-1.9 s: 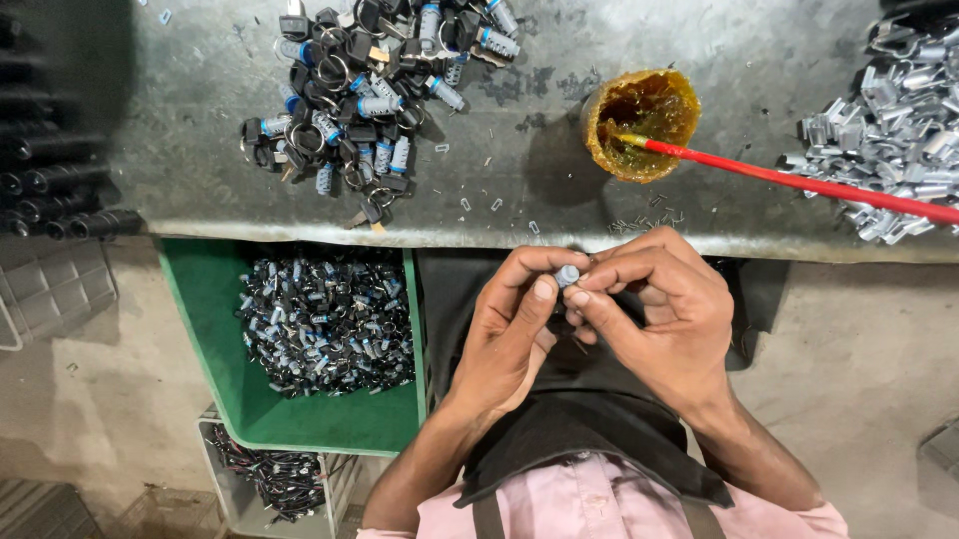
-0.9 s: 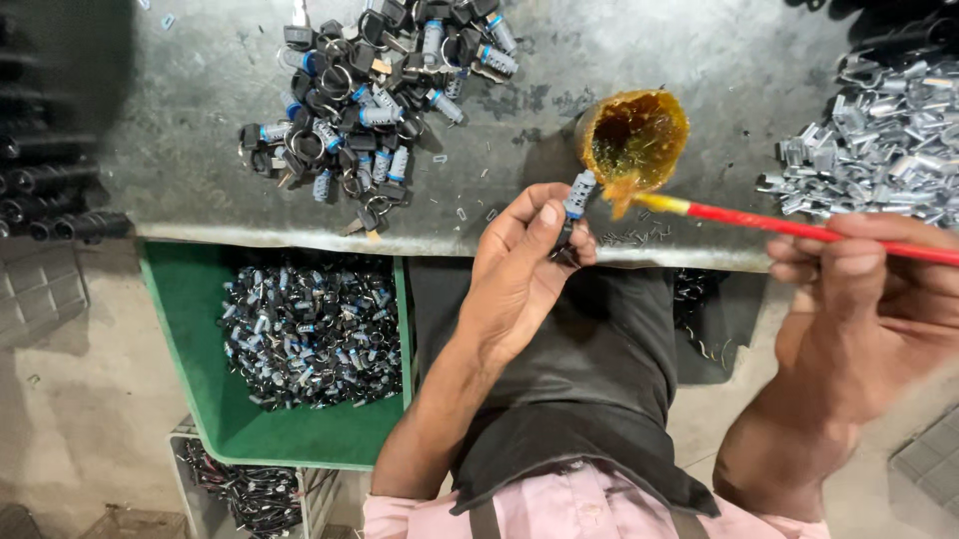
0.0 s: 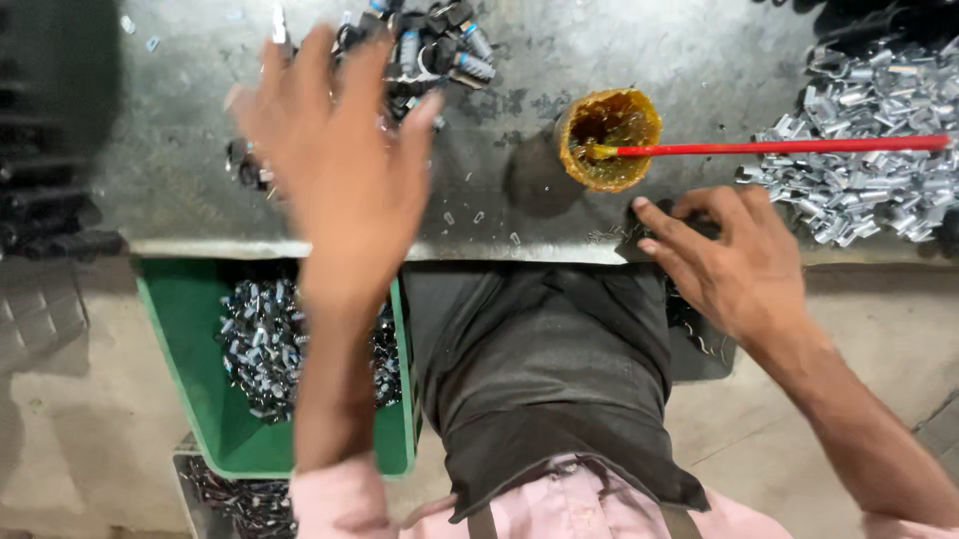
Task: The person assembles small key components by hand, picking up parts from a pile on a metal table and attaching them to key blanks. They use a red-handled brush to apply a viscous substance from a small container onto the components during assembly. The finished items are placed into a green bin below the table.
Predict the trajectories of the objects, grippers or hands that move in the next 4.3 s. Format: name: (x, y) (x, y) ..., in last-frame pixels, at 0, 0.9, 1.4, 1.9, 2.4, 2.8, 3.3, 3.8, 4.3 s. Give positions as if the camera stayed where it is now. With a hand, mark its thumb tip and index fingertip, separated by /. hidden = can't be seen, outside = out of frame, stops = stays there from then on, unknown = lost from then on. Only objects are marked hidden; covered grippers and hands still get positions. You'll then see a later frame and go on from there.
grey-blue lock cylinder with keys: hidden (483, 132) (507, 296) (497, 257) (523, 280) (559, 304) (542, 281) (547, 277) (554, 281)
left hand: (430, 109)/(386, 49) (472, 141)/(473, 111) (506, 296)/(540, 281) (504, 258)/(507, 224) (535, 285)/(546, 249) (601, 319)/(606, 309) (571, 286)/(563, 282) (538, 288)/(553, 264) (542, 289)/(562, 274)
right hand: (649, 249)/(642, 210) (676, 270)/(698, 223) (679, 273)/(697, 232) (669, 271)/(688, 227) (660, 271)/(672, 234) (624, 325)/(636, 313) (585, 299)/(593, 293) (564, 291)/(576, 282) (569, 291)/(583, 282)

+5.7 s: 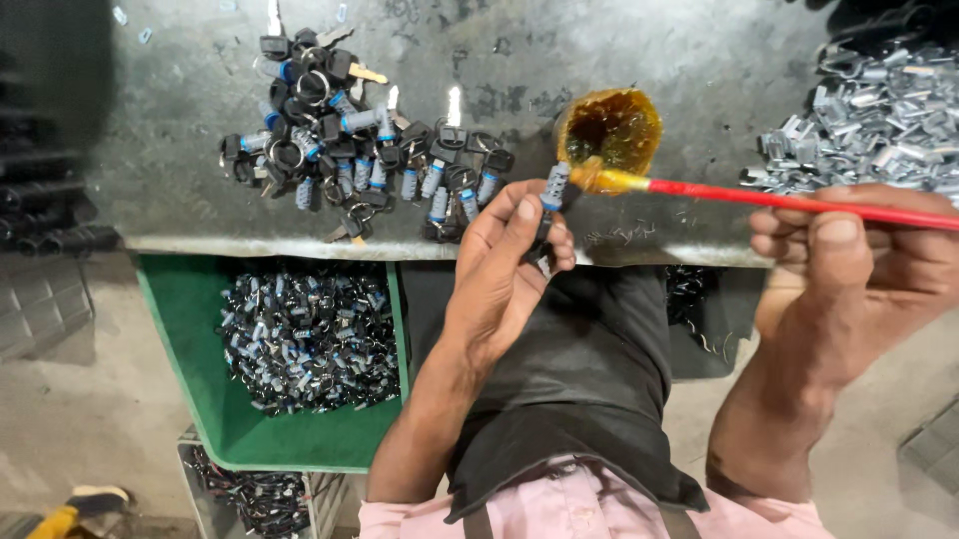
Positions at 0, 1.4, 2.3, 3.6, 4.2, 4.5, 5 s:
red-handled brush: (767, 199) (749, 189) (749, 189) (746, 188) (800, 208) (736, 194) (736, 194)
grey-blue lock cylinder with keys: (439, 213) (491, 283) (523, 286) (535, 258) (551, 211) hidden hidden
grey-blue lock cylinder with keys: (466, 196) (466, 196) (466, 196) (466, 196) (466, 196) (466, 196) (465, 241)
left hand: (530, 205)/(550, 196) (487, 281)/(501, 272) (506, 290)/(524, 275) (514, 277)/(523, 252) (516, 214)/(544, 202) (391, 365)/(402, 353) (490, 179)/(493, 157)
right hand: (825, 206)/(825, 207) (585, 276)/(592, 270) (538, 299)/(549, 288) (695, 210)/(750, 165) (800, 188)/(796, 178) (617, 277)/(614, 238) (577, 269)/(575, 219)

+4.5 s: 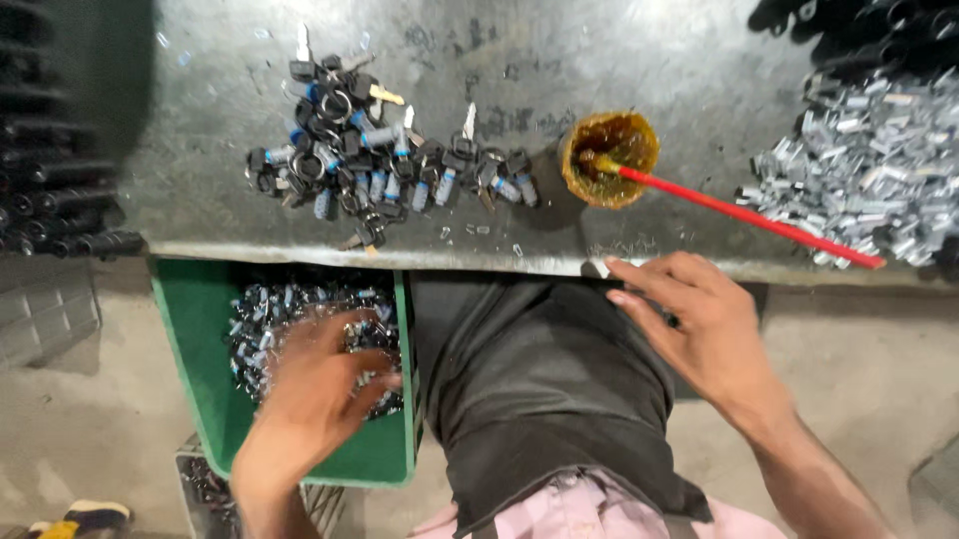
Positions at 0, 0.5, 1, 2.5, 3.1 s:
grey-blue lock cylinder with keys: (502, 184) (500, 225) (498, 270) (539, 286) (548, 296)
left hand: (403, 373)/(413, 362) (502, 199)/(506, 180) (516, 281)/(522, 262) (528, 295)/(542, 274) (536, 299)/(554, 284)
right hand: (619, 293)/(616, 257) (581, 286)/(580, 238) (589, 282)/(586, 262) (559, 298)/(571, 288) (564, 306)/(574, 293)

